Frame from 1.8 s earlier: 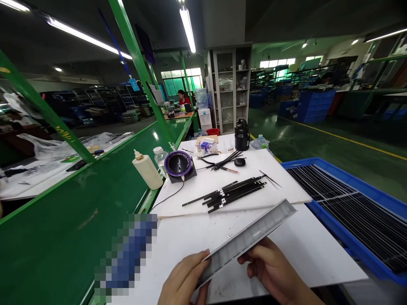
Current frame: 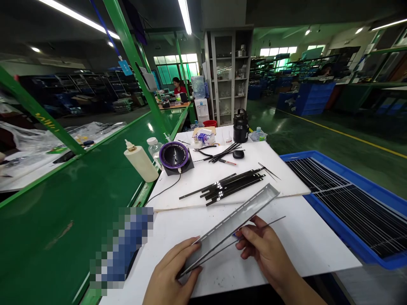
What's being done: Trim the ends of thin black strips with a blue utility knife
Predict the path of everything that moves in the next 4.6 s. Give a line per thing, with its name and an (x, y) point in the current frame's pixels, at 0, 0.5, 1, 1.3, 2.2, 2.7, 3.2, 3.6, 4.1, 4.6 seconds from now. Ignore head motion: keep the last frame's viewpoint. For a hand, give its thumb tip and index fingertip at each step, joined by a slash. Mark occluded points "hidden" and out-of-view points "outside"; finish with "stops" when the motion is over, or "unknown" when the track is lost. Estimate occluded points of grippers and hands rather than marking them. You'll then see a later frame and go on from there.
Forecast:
grey model train shell with red stripe: (229, 227) (191, 184) (196, 180) (202, 181) stops
thin black strip: (232, 244) (230, 254) (226, 260) (229, 256) (241, 264) (237, 278) (239, 270) (232, 260) (188, 263) (213, 299)
blue utility knife: (270, 249) (270, 249) (270, 249) (270, 249) (270, 249) (270, 249) (270, 249) (270, 249) (243, 237) hidden
left hand: (197, 264)/(201, 245) (171, 210)/(170, 204) (175, 195)/(178, 196) (177, 193)/(181, 195) unknown
right hand: (242, 225)/(243, 225) (232, 246)/(228, 240) (232, 248)/(228, 244) (234, 246)/(229, 243) (240, 250)/(238, 253) (231, 262)/(238, 268) (231, 271)/(234, 274) (234, 251)/(224, 240) (252, 244)/(244, 231) unknown

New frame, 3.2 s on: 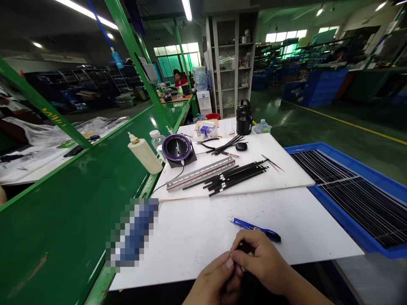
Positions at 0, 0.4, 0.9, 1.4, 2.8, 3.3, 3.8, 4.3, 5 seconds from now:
thin black strip: (240, 256) (233, 246) (191, 248) (215, 281) (218, 276) stops
blue utility knife: (256, 229) (256, 229) (247, 225) hidden (251, 289) (244, 286) (251, 292) (246, 286) (249, 295)
left hand: (234, 260)/(237, 279) (232, 250)/(236, 260) (195, 235)/(199, 256) (214, 280)/outside (218, 273)/(220, 300) stops
right hand: (233, 256)/(235, 259) (235, 238)/(225, 228) (253, 232)/(245, 221) unknown

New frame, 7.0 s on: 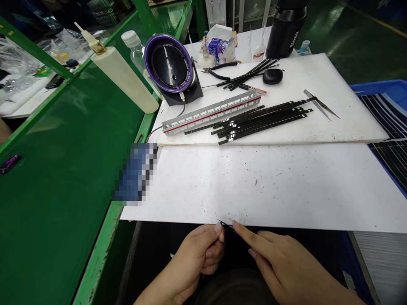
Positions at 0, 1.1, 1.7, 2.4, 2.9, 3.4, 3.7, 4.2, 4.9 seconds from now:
blue utility knife: (244, 234) (245, 234) (247, 237) (246, 236) (253, 229) (254, 224) (248, 231) (247, 234) (260, 238)
right hand: (258, 250)/(232, 225) (254, 251)/(233, 220) (255, 251)/(235, 221) (258, 248)/(234, 223) (262, 244)/(242, 214) (260, 237)/(241, 208) (263, 246)/(239, 219) (267, 252)/(239, 222) (255, 274)/(237, 220)

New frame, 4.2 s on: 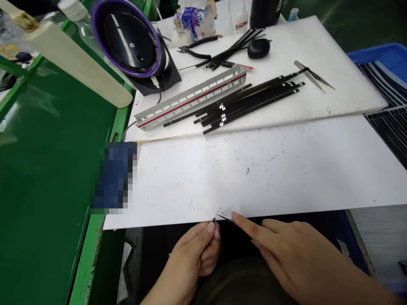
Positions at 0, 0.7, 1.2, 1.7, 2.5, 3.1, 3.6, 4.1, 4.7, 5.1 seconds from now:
thin black strip: (214, 222) (213, 222) (213, 223) (206, 270) (206, 281) (205, 281) (205, 282) (209, 289) stops
blue utility knife: (242, 227) (256, 230) (251, 230) (251, 229) (249, 222) (248, 222) (250, 228) stops
left hand: (214, 223)/(217, 241) (215, 221)/(217, 243) (215, 222)/(215, 244) (215, 222)/(214, 240) (218, 223)/(215, 244) (217, 224)/(215, 243) (219, 223)/(214, 246) stops
right hand: (264, 243)/(232, 216) (253, 267)/(230, 215) (248, 268)/(226, 213) (259, 261)/(229, 217) (258, 250)/(229, 216) (261, 250)/(231, 216) (260, 253)/(228, 217) (261, 246)/(229, 216) stops

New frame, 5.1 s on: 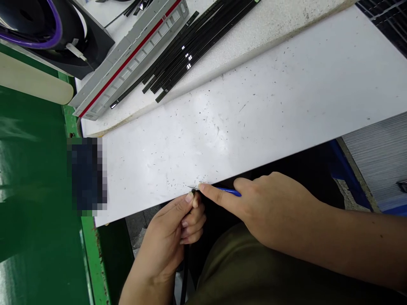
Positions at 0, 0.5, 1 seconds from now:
thin black strip: (186, 256) (184, 251) (192, 228)
blue utility knife: (229, 191) (230, 159) (233, 111)
left hand: (196, 194)/(196, 212) (197, 195)/(198, 212) (196, 199)/(213, 210)

